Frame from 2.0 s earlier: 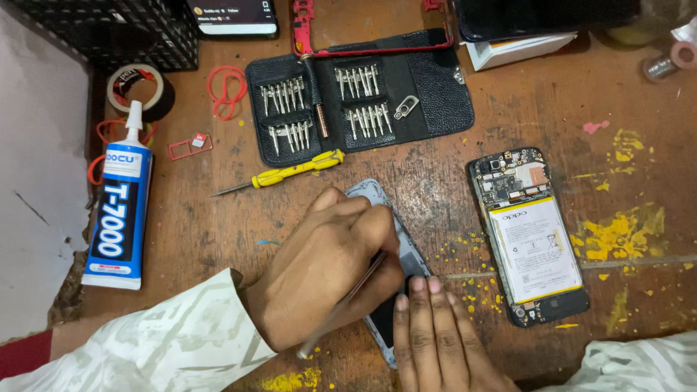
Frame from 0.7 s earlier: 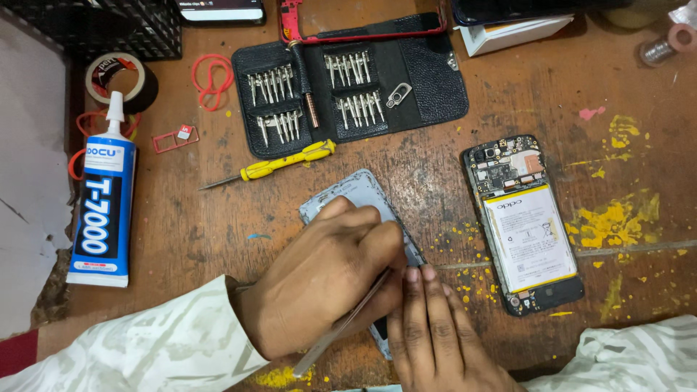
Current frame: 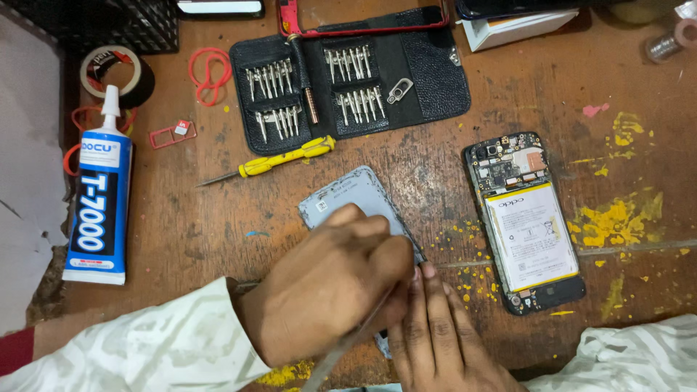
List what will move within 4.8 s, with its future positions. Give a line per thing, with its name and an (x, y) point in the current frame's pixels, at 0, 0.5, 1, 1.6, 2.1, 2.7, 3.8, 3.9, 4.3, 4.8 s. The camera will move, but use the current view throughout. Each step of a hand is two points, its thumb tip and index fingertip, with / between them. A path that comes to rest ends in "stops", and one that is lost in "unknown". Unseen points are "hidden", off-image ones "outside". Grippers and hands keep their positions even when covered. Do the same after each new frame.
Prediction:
metal tweezers: (354, 335) (342, 319) (325, 262) (338, 255) (360, 258) (361, 262) (355, 270) (355, 267) (354, 272) (355, 277)
gray phone back cover: (379, 261) (379, 262) (384, 263) (395, 261) (408, 264) stops
left hand: (399, 303)/(387, 285) (392, 290)/(390, 274) (385, 240)/(378, 229) (381, 241)/(371, 230) (401, 239)/(393, 233) (404, 246)/(397, 236) (401, 253)/(389, 239) (396, 243)/(386, 234) (394, 250)/(386, 240) (394, 261)/(392, 252)
right hand: (411, 326)/(414, 288) (412, 333)/(413, 292) (416, 330)/(411, 287) (425, 325)/(418, 290) (433, 306)/(427, 289) (435, 311)/(429, 291) stops

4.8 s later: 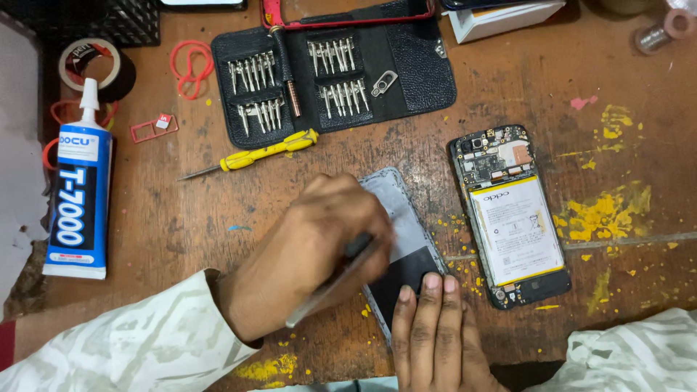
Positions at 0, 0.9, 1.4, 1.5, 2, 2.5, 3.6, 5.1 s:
metal tweezers: (342, 274) (350, 265) (346, 265) (346, 263) (347, 267) (346, 269) (347, 257) (372, 319)
left hand: (382, 258)/(380, 249) (388, 242)/(382, 232) (384, 250)/(384, 233) (385, 246)/(379, 231) (386, 244)/(385, 229) (387, 254)/(382, 241) (390, 233)/(379, 222) (407, 285)/(392, 277)

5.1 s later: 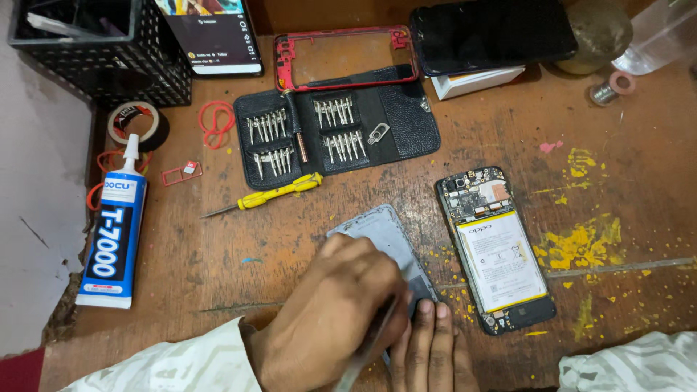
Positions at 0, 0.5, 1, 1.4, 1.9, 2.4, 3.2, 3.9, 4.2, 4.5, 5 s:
metal tweezers: (372, 338) (347, 320) (337, 308) (297, 282) (339, 339) outside (348, 363) (255, 343) (229, 352) (252, 335) (425, 326)
gray phone back cover: (396, 281) (385, 278) (385, 281) (357, 286) (335, 309) (400, 337) (434, 284) (413, 303) (409, 318) (392, 326) (417, 326)
opened Oppo phone with exposed battery: (494, 250) (494, 250) (493, 250) (435, 304) (422, 315) (341, 305) (290, 328) (269, 294) (275, 271) (286, 264) (295, 250)
left hand: (405, 307)/(390, 298) (387, 291)/(366, 280) (371, 284)/(354, 270) (340, 287)/(326, 273) outside/(350, 331) outside outside/(348, 353) (282, 388)/(272, 343) (234, 381)/(250, 344) (280, 347)/(286, 296) (410, 368)/(398, 354)
right hand: (415, 328)/(418, 316) (402, 335)/(404, 304) (500, 300)/(519, 217) (427, 355)/(444, 268) outside/(443, 343) outside/(424, 356) (442, 351)/(428, 243) (453, 340)/(396, 310) (455, 347)/(401, 317) (444, 357)/(396, 303) (486, 350)/(474, 307)

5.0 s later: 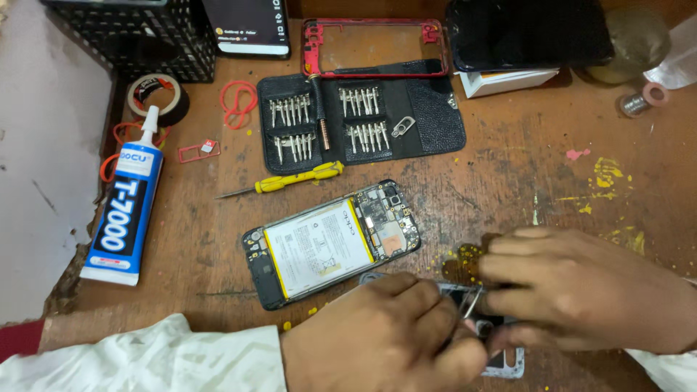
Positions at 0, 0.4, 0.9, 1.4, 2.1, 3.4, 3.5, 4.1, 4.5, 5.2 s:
metal tweezers: (463, 318) (427, 330) (408, 301) (423, 321) (394, 353) (396, 343) stops
gray phone back cover: (444, 321) (454, 325) (468, 320) (460, 326) (438, 320) stops
left hand: (445, 359)/(434, 344) (417, 351)/(418, 333) (402, 313)/(424, 285) (419, 346)/(452, 306) (422, 348)/(434, 312) (438, 326)/(436, 315) (439, 324)/(434, 312) (438, 327)/(433, 315) (435, 330)/(427, 319) (434, 327)/(426, 317)
right hand: (511, 351)/(499, 308) (520, 342)/(518, 320) (507, 340)/(459, 256) (500, 349)/(483, 263) (469, 334)/(454, 240) (462, 280)/(455, 263) stops

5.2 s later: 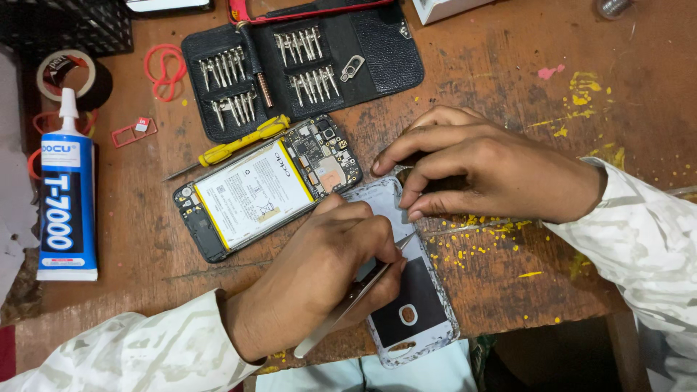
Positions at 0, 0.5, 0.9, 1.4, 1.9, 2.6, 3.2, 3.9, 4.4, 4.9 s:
metal tweezers: (355, 296) (353, 298) (354, 294) (355, 291) (360, 301) (358, 297) (361, 333) (385, 344) (393, 339) (384, 337)
gray phone back cover: (400, 272) (399, 272) (400, 272) (401, 269) (402, 270) (400, 270) (394, 269) (392, 262) stops
left hand: (396, 277)/(386, 268) (399, 286)/(388, 278) (397, 276)/(386, 267) (396, 273)/(388, 262) (404, 285)/(395, 274) (405, 271)/(397, 259) (408, 315)/(407, 304) (415, 331)/(404, 321) (418, 322)/(410, 320) (418, 320)/(410, 310)

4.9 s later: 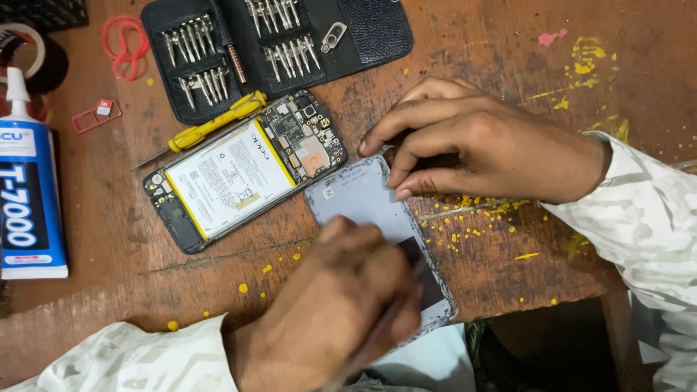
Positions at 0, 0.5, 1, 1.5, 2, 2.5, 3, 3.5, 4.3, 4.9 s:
metal tweezers: (377, 332) (377, 327) (372, 317) (370, 318) (373, 320) (372, 320) (373, 320) (370, 323) (365, 321) (369, 331)
left hand: (414, 312)/(404, 304) (411, 308)/(404, 297) (405, 293)/(402, 279) (401, 293)/(398, 280) (406, 296)/(399, 284) (408, 296)/(402, 282) (407, 302)/(401, 288) (407, 289)/(401, 275) (401, 292)/(394, 279) (406, 311)/(397, 297)
right hand: (410, 208)/(405, 190) (409, 207)/(404, 188) (409, 206)/(405, 187) (418, 223)/(402, 181) (419, 225)/(397, 182) stops

